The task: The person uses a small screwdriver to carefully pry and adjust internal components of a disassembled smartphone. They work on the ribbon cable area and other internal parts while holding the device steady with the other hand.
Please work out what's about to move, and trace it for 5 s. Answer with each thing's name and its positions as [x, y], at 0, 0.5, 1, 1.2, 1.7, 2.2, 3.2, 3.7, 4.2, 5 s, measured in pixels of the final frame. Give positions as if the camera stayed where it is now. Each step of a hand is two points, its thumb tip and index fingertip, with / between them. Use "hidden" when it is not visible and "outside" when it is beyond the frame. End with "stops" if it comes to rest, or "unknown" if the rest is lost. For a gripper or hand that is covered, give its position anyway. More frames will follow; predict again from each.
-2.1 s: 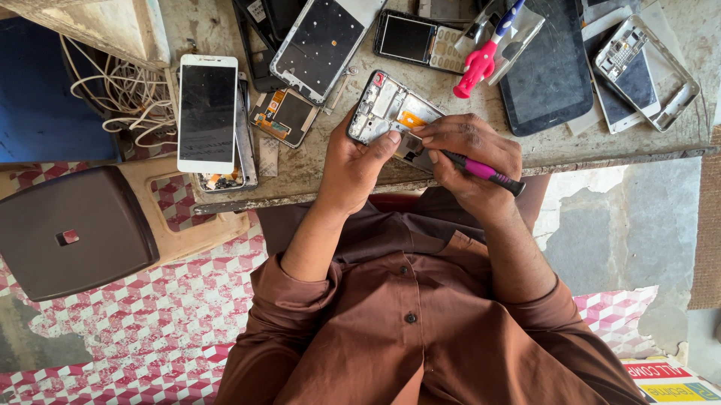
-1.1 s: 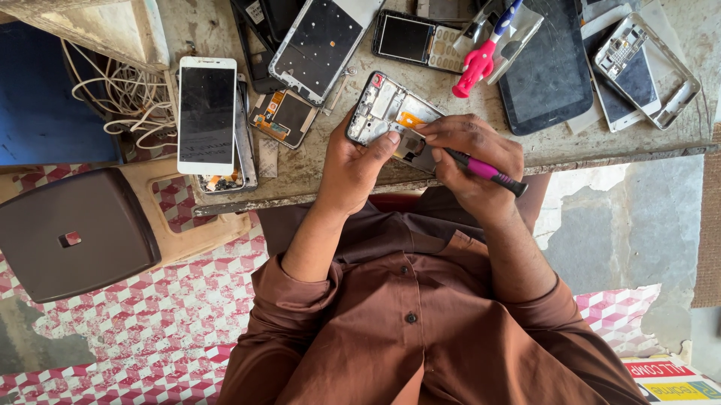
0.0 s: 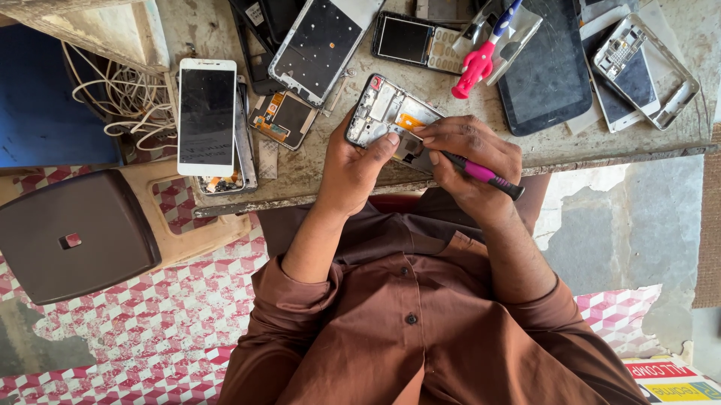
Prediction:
small black and magenta screwdriver: [471, 168] [466, 170] [475, 165] [470, 168] [471, 167] [470, 172] [519, 159] [488, 165] stops
left hand: [391, 138]/[394, 114] [392, 139]/[394, 114] [392, 138]/[395, 115] [392, 139]/[394, 114] [392, 139]/[395, 115] [393, 139]/[396, 116] [393, 141]/[385, 153] [386, 142]/[346, 170] [419, 168]/[408, 147] [295, 196]/[294, 198]
right hand: [429, 147]/[430, 140] [424, 151]/[427, 147] [430, 151]/[432, 143] [425, 152]/[429, 146] [429, 153]/[430, 144] [428, 155]/[429, 153] [480, 148]/[486, 134] [449, 157]/[453, 149] [451, 165]/[453, 155] [452, 169]/[451, 159]

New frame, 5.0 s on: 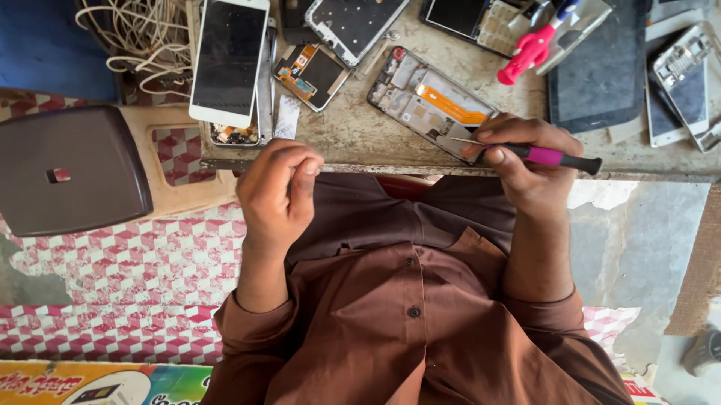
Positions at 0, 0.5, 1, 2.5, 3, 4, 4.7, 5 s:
small black and magenta screwdriver: [530, 153] [525, 152] [519, 146] [529, 149] [531, 151] [551, 156] [560, 123] [552, 129]
left hand: [316, 154]/[315, 156] [448, 152]/[444, 126] [436, 141]/[430, 131] [427, 137]/[429, 135] [239, 216]/[231, 226] [156, 194]/[162, 162] [233, 173]/[249, 161] [232, 170]/[246, 163]
right hand: [490, 151]/[489, 141] [484, 150]/[486, 138] [478, 147]/[479, 133] [493, 150]/[490, 140] [513, 159]/[505, 148] [530, 148]/[526, 130] [577, 144]/[543, 123] [574, 155]/[541, 128]

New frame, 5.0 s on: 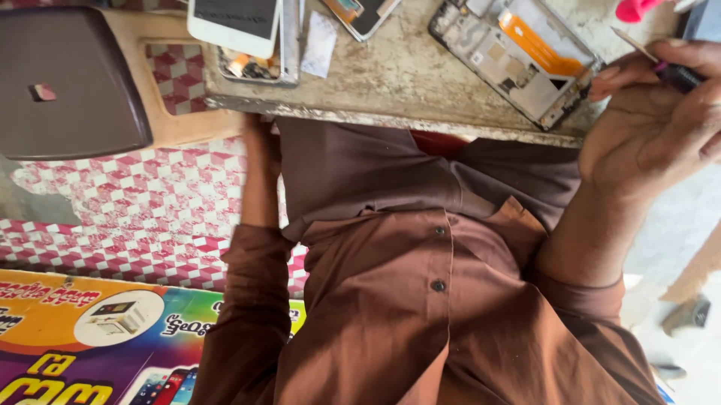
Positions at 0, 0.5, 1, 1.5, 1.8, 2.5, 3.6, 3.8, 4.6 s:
small black and magenta screwdriver: [683, 79] [667, 73] [660, 92] outside outside outside hidden hidden hidden
left hand: [244, 100]/[259, 93] [401, 189]/[412, 160] [372, 127]/[352, 96] [492, 287]/[532, 266] [531, 201]/[570, 166] [573, 183]/[579, 168] [552, 129]/[558, 110] [536, 128]/[535, 110] [486, 145]/[476, 136]
right hand: [709, 117]/[663, 76] [694, 127]/[645, 87] [682, 117]/[639, 88] outside/[719, 282] outside outside [540, 221]/[540, 215] [638, 240]/[629, 221] [619, 184]/[608, 170]

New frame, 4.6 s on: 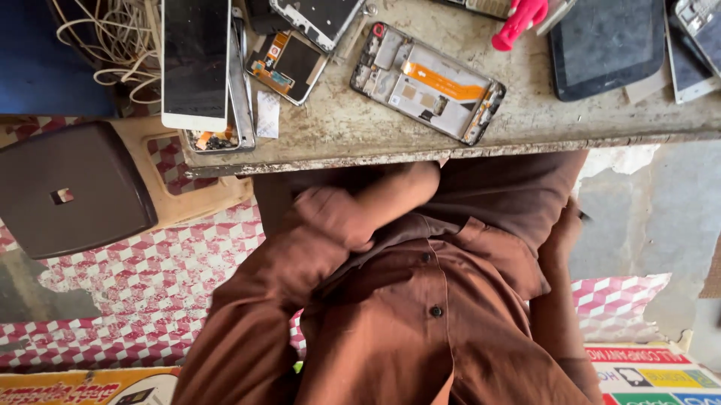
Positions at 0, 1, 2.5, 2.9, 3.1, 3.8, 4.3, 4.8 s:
opened phone frame with orange ribbon cable: [427, 84] [427, 84] [438, 97] [438, 118] [440, 110] [463, 72] [465, 67] [460, 63]
small black and magenta screwdriver: hidden hidden [556, 129] [523, 142] [527, 147] [510, 152] stops
right hand: [575, 191]/[563, 180] outside [536, 110]/[535, 65] [516, 145]/[495, 79] [545, 154]/[493, 108] [469, 129]/[480, 120] [469, 123]/[483, 117] [469, 119]/[481, 113]

